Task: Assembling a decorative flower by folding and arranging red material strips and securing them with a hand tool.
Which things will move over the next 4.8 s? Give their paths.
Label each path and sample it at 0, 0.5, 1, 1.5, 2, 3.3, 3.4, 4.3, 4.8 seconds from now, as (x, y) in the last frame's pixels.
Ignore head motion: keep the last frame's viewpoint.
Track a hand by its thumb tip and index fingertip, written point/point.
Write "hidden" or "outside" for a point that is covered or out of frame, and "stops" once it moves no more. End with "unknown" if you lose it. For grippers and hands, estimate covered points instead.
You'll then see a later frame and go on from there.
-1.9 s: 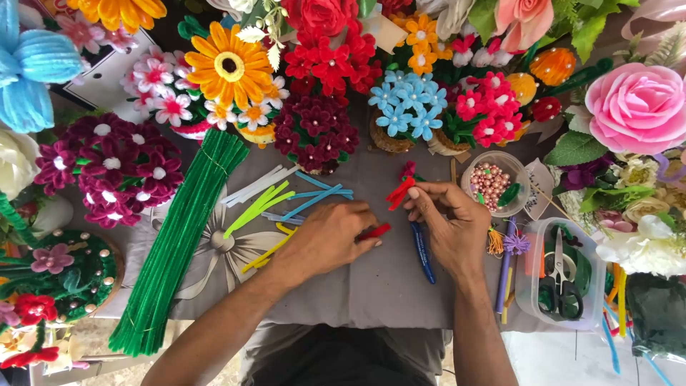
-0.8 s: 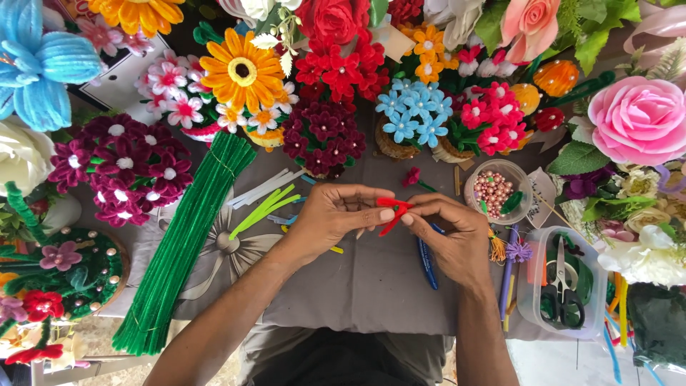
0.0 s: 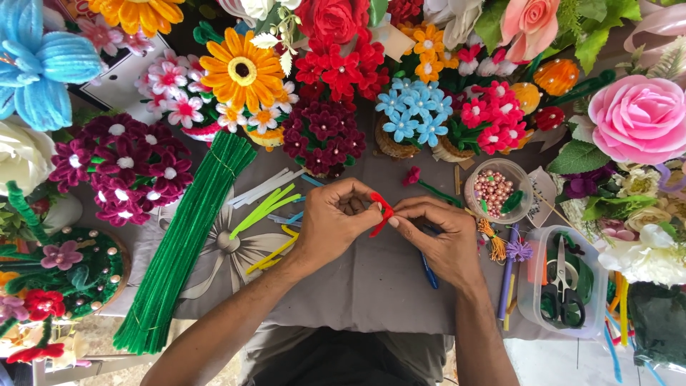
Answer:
red pipe-cleaner flower with green stem: (383, 216) (385, 214) (388, 206) (389, 206) (392, 208) (385, 206) (385, 207) (382, 201) (384, 206)
left hand: (380, 206)/(379, 201) (377, 202)/(380, 199) (385, 206)/(390, 196) (388, 206)/(387, 202) (389, 211)/(388, 212) (388, 207)/(390, 191) (389, 209)/(391, 195) (384, 199)/(388, 187) (389, 205)/(391, 193)
right hand: (391, 218)/(391, 218) (397, 210)/(398, 211) (401, 206)/(398, 209) (398, 209)/(396, 211) (401, 209)/(397, 212) (399, 209)/(398, 208) (398, 209)/(397, 210) (478, 185)/(414, 194) (392, 216)/(392, 195)

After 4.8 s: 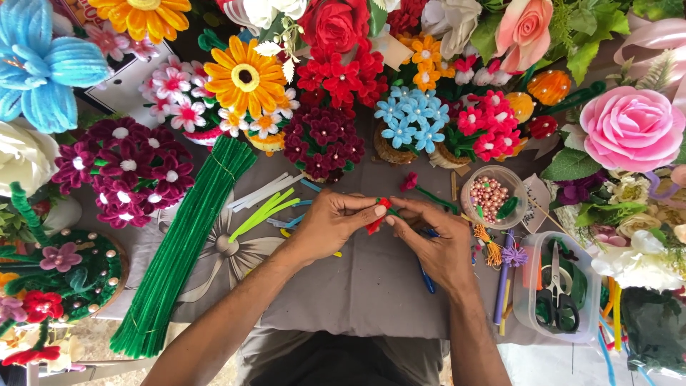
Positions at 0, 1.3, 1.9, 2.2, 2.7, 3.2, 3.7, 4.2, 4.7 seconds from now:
left hand: (387, 209)/(390, 198) (381, 217)/(380, 212) (376, 212)/(379, 205) (375, 206)/(374, 212) (371, 207)/(373, 212) (369, 213)/(362, 232) (368, 214)/(357, 236) (371, 219)/(366, 234) (377, 213)/(367, 235)
right hand: (390, 220)/(390, 200) (384, 213)/(381, 204) (382, 214)/(375, 210) (384, 213)/(377, 207) (383, 213)/(377, 210) (381, 219)/(374, 205) (383, 218)/(376, 208) (386, 218)/(381, 215) (388, 222)/(381, 221)

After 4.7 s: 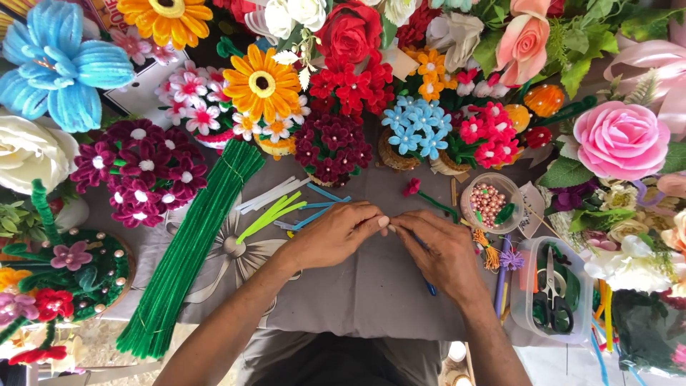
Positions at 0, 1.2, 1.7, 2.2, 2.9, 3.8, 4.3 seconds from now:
left hand: (385, 215)/(374, 237) (394, 228)/(390, 242) (401, 231)/(391, 248) (397, 227)/(399, 244) (396, 232)/(397, 250) (395, 227)/(395, 241) (402, 232)/(395, 245)
right hand: (394, 225)/(388, 224) (400, 232)/(398, 228) (410, 238)/(406, 245) (402, 232)/(403, 235) (413, 244)/(403, 234) (412, 242)/(403, 228) (415, 235)/(414, 248)

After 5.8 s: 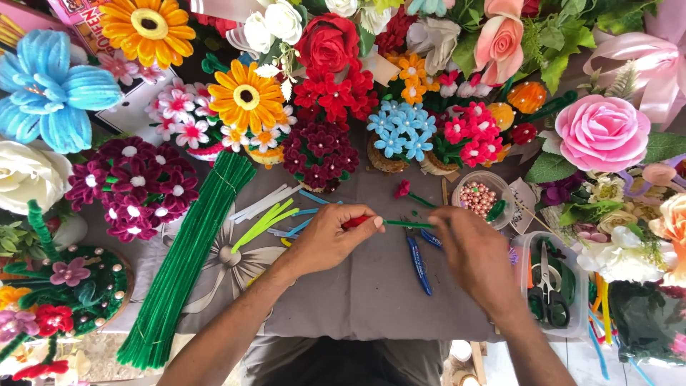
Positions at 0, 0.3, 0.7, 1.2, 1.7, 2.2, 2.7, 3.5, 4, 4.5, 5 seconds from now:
red pipe-cleaner flower with green stem: (370, 222) (369, 220) (375, 216) (373, 215) (376, 219) (368, 211) (370, 207) (371, 206) (379, 215) (382, 218) (389, 215)
left hand: (378, 221)/(377, 237) (380, 218)/(383, 233) (381, 228)/(385, 223) (384, 222)/(391, 208) (386, 225)/(392, 210) (379, 216)/(384, 204) (384, 225)/(384, 194) (378, 217)/(383, 213) (387, 230)/(380, 228) (391, 241)/(383, 233) (387, 230)/(387, 223)
right hand: (434, 224)/(429, 220) (463, 259)/(475, 277) unknown

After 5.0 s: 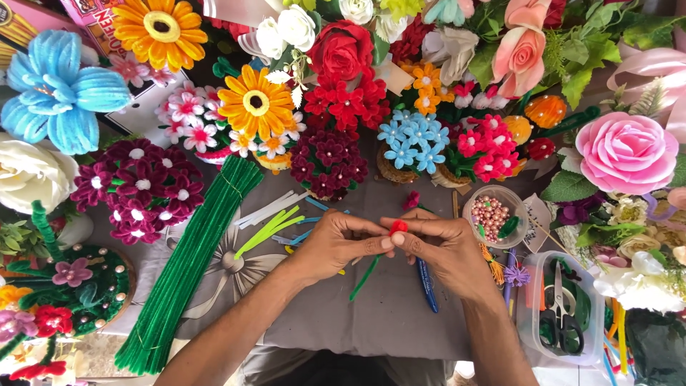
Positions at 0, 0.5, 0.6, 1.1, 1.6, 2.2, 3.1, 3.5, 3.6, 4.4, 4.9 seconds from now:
red pipe-cleaner flower with green stem: (397, 231) (392, 221) (394, 219) (396, 228) (395, 228) (394, 225) (395, 230) (395, 224) (396, 225) (412, 227) (406, 233)
left hand: (394, 246)/(395, 238) (392, 231)/(393, 227) (392, 231)/(392, 228) (394, 237)/(394, 239) (393, 238)/(392, 238) (393, 235)/(392, 235) (396, 240)/(394, 241) (396, 235)/(393, 234) (395, 235)/(392, 233) (384, 293)/(373, 291) (386, 359)/(401, 372)
right hand: (391, 238)/(385, 217) (399, 226)/(398, 216) (400, 226)/(400, 219) (407, 230)/(406, 233) (405, 227)/(404, 230) (409, 223)/(404, 224) (408, 231)/(405, 231) (412, 224)/(404, 215) (406, 228)/(401, 214) (422, 215)/(416, 222) (415, 216)/(411, 219)

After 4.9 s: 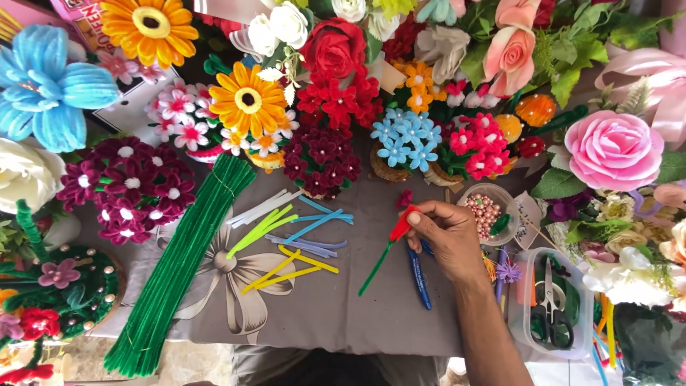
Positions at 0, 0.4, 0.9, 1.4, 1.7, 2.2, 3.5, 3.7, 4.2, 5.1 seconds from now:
red pipe-cleaner flower with green stem: (400, 229) (402, 229) (398, 228) (402, 225) (402, 221) (404, 224) (393, 239) (390, 240) (401, 221) (403, 210)
left hand: (380, 353)/(395, 366) (392, 265)/(374, 217) (391, 245)/(394, 247) (396, 225)/(396, 249) (395, 220)/(396, 242) (396, 226)/(396, 247) (392, 236)/(396, 251) (390, 237)/(395, 252) (394, 237)/(398, 242) (395, 226)/(398, 220)
right hand: (409, 213)/(405, 216) (410, 216)/(408, 218) (404, 219)/(404, 221) (399, 229)/(398, 224) (395, 231)/(394, 219) (396, 232)/(395, 224) (396, 235)/(399, 234) (395, 234)/(398, 232) (417, 217)/(414, 197) (419, 207)/(419, 207)

